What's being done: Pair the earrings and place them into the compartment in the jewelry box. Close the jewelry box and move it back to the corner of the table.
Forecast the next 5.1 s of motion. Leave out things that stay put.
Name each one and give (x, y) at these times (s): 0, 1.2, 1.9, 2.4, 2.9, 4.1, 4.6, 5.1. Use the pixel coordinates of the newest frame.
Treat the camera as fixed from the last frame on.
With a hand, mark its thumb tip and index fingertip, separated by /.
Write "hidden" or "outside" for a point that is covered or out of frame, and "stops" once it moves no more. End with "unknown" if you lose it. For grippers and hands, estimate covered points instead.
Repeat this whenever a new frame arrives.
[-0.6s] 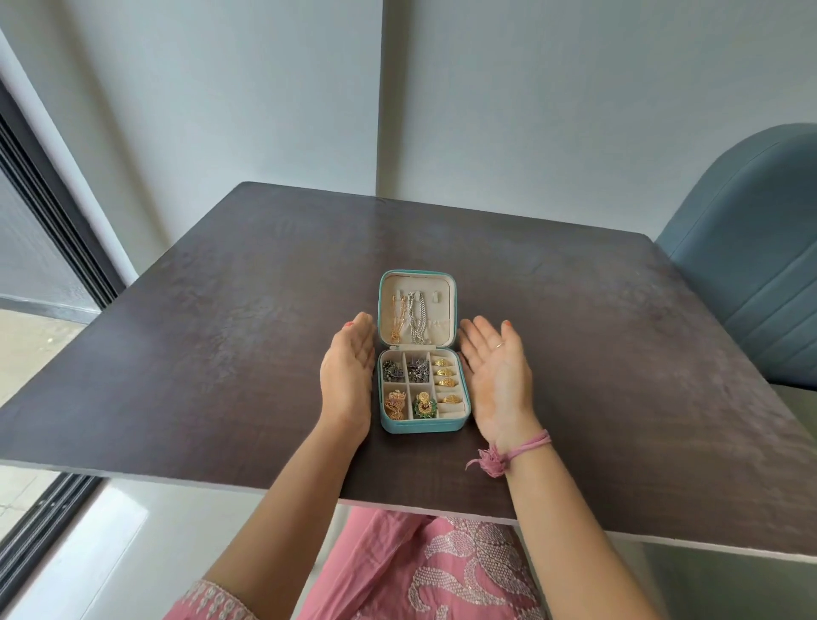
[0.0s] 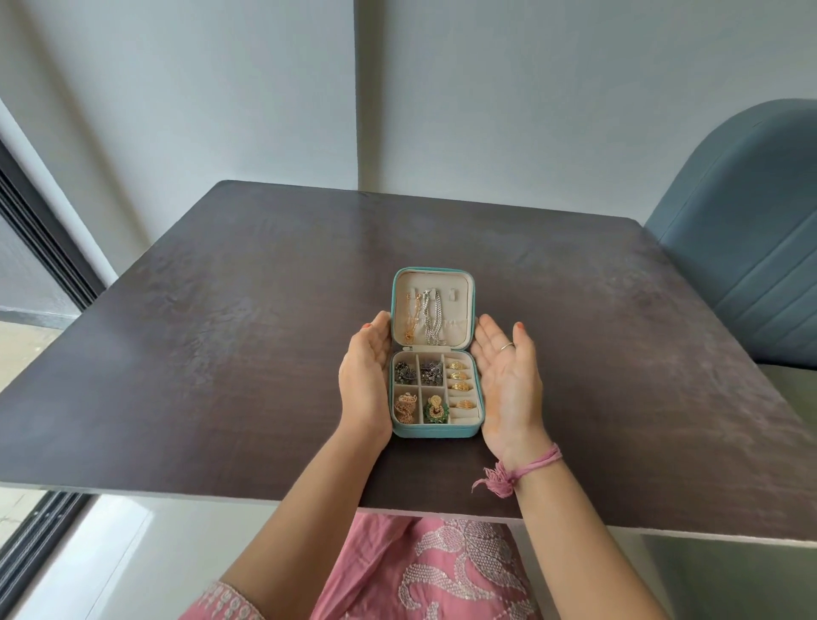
teal jewelry box: (435, 377) (488, 387) (486, 403) (477, 393) (474, 389) (474, 392) (475, 396) (475, 408)
left hand: (371, 330)/(389, 315) (391, 335)/(424, 320) (420, 331)/(430, 318) (460, 461)/(425, 331) (457, 455)/(445, 328) (415, 345)/(433, 355) (409, 435)/(416, 433) (447, 455)/(424, 451)
right hand: (512, 323)/(476, 315) (557, 337)/(513, 316) (513, 345)/(512, 323) (494, 365)/(489, 337) (477, 370)/(466, 339) (467, 448)/(478, 342) (467, 448)/(479, 343) (470, 458)/(489, 335)

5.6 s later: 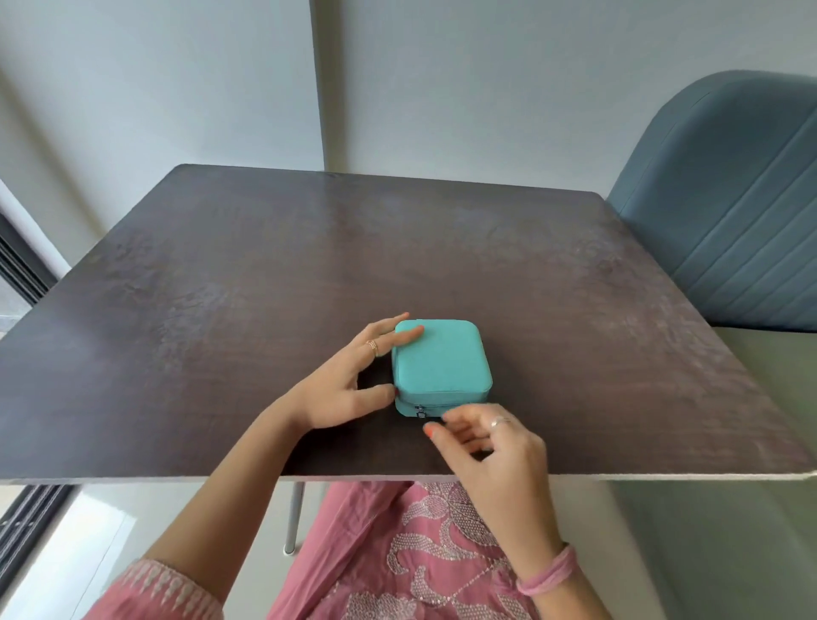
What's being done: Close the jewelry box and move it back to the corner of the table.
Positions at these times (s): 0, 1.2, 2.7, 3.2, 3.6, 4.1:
teal jewelry box: (442, 366) (442, 367) (327, 291) (200, 223) (177, 212) (184, 220)
left hand: (392, 392)/(420, 330) (418, 403)/(425, 330) (282, 292)/(283, 274) (156, 222)/(180, 207) (135, 208)/(158, 212) (142, 215)/(161, 209)
right hand: (428, 428)/(443, 418) (480, 336)/(483, 338) (369, 297)/(347, 272) (230, 219)/(221, 233) (209, 209)/(198, 220) (208, 215)/(203, 225)

